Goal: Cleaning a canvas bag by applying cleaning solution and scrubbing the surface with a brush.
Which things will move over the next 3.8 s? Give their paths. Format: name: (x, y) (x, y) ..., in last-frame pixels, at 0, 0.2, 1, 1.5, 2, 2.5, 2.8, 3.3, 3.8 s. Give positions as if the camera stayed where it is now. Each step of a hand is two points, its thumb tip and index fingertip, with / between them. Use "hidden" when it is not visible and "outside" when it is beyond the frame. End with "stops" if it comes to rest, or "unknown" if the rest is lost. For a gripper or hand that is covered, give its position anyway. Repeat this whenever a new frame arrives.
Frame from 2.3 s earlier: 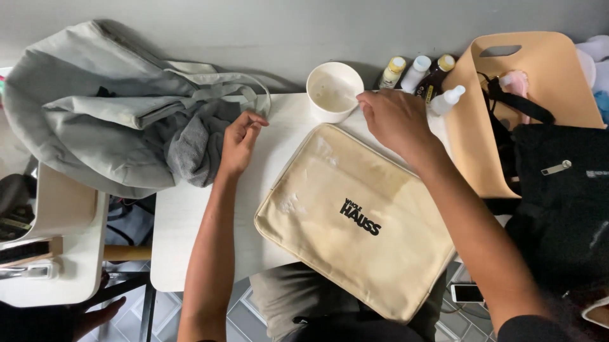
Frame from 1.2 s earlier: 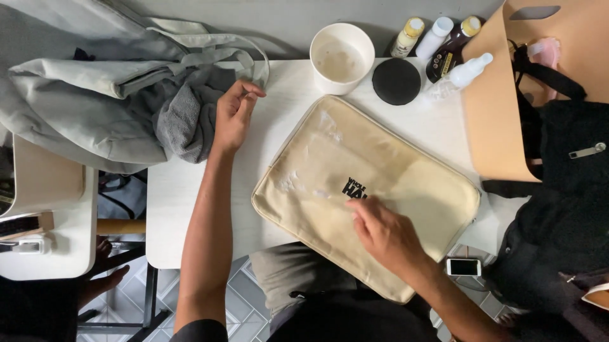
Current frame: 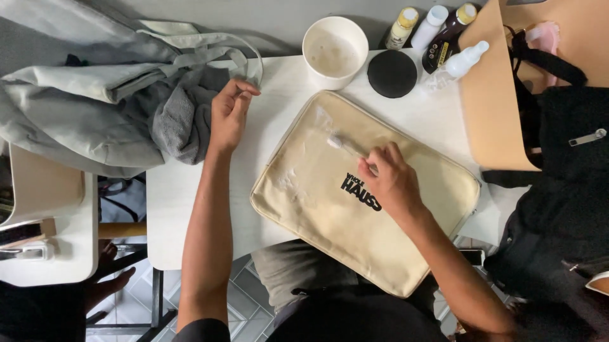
clear toothbrush with white bristles: (358, 154) (336, 191) (372, 179) (372, 179) (364, 169) (383, 155) (360, 166) (327, 196) (340, 163)
dark gray towel: (187, 115) (187, 115) (197, 145) (284, 274) (157, 119) (174, 136) stops
left hand: (249, 95)/(259, 95) (248, 94)/(259, 93) (160, 161)/(145, 170) (249, 301)/(246, 283) (208, 132)/(108, 126) (255, 198)/(236, 207) (260, 201)/(246, 216) stops
right hand: (363, 160)/(374, 167) (345, 198)/(351, 203) (310, 238)/(322, 184) outside/(259, 310) (368, 187)/(373, 164) (396, 174)/(394, 165) (371, 177)/(379, 182) (338, 204)/(343, 215) (344, 176)/(351, 182)

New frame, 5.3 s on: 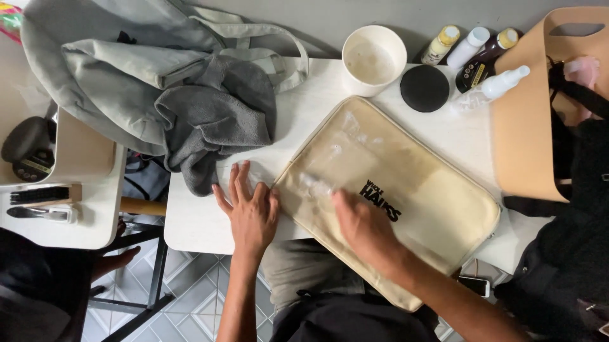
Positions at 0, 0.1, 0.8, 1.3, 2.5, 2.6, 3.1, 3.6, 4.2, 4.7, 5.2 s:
clear toothbrush with white bristles: (333, 192) (330, 193) (364, 158) (358, 191) (354, 219) (377, 193) (366, 212) (401, 182) (404, 194) (352, 192) (370, 144)
right hand: (338, 195)/(339, 203) (341, 194)/(344, 196) (366, 172)/(372, 174) (361, 203)/(365, 202) (362, 230)/(361, 230) (385, 205)/(388, 206) (373, 223)/(376, 226) (402, 193)/(408, 197) (406, 206)/(411, 210) (356, 202)/(354, 203) (373, 153)/(378, 158)

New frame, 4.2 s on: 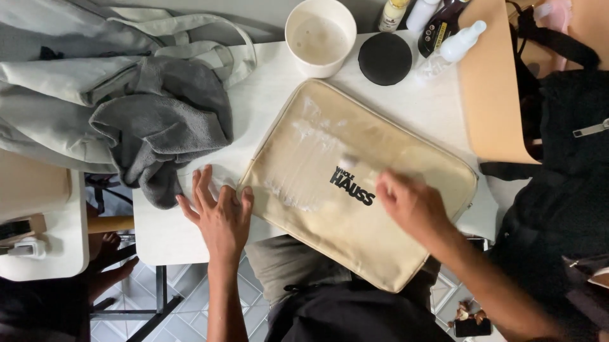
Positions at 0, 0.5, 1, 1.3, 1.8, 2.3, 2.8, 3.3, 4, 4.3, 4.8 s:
clear toothbrush with white bristles: (375, 174) (318, 180) (333, 127) (337, 115) (342, 117) (350, 146) (358, 146) (368, 143) (325, 143) (330, 127) (344, 157)
right hand: (381, 185)/(387, 189) (328, 189)/(326, 190) (338, 135)/(344, 139) (344, 120)/(349, 128) (349, 126)/(355, 129) (360, 156)/(361, 159) (366, 158)/(364, 158) (375, 153)/(379, 152) (330, 161)/(332, 160) (335, 135)/(336, 138) (350, 172)/(355, 175)

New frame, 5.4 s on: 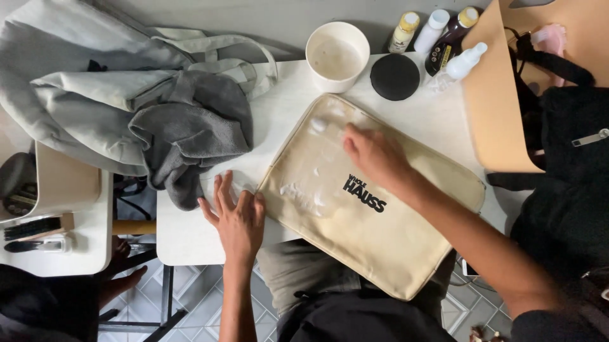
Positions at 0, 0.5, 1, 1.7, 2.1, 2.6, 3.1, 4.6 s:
clear toothbrush with white bristles: (342, 134) (380, 127) (397, 142) (340, 120) (336, 121) (352, 58) (301, 185) (314, 165)
right hand: (348, 138)/(350, 146) (385, 136)/(389, 136) (405, 153)/(408, 151) (340, 133)/(343, 133) (345, 128)/(351, 129) (368, 56)/(378, 57) (309, 190)/(300, 181) (320, 173)/(318, 170)

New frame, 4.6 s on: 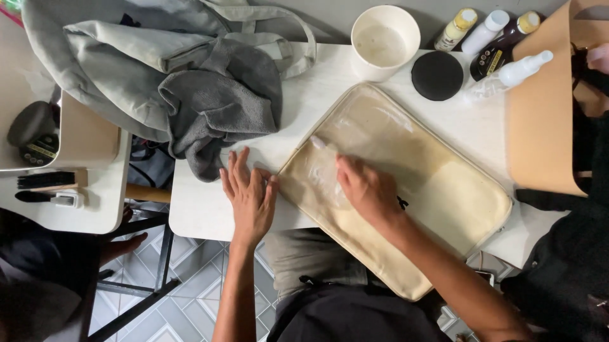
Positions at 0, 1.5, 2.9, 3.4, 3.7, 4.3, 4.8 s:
clear toothbrush with white bristles: (335, 157) (345, 135) (363, 115) (333, 165) (336, 162) (346, 160) (393, 119)
right hand: (340, 166)/(338, 162) (347, 148)/(349, 149) (366, 128)/(364, 115) (342, 177)/(330, 164) (344, 174)/(337, 166) (353, 176)/(340, 162) (394, 132)/(395, 132)

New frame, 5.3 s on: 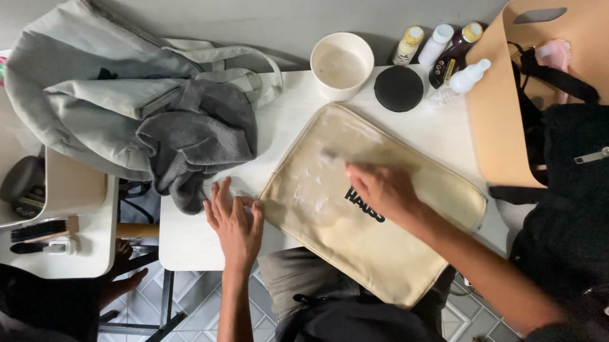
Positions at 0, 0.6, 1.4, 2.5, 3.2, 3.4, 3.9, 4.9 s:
clear toothbrush with white bristles: (348, 165) (353, 161) (363, 143) (356, 143) (351, 170) (338, 187) (367, 113) (334, 203)
right hand: (357, 172)/(353, 177) (355, 170)/(362, 174) (365, 153)/(375, 155) (359, 153)/(367, 155) (359, 177)/(366, 180) (346, 194)/(353, 194) (376, 128)/(370, 116) (351, 217)/(343, 207)

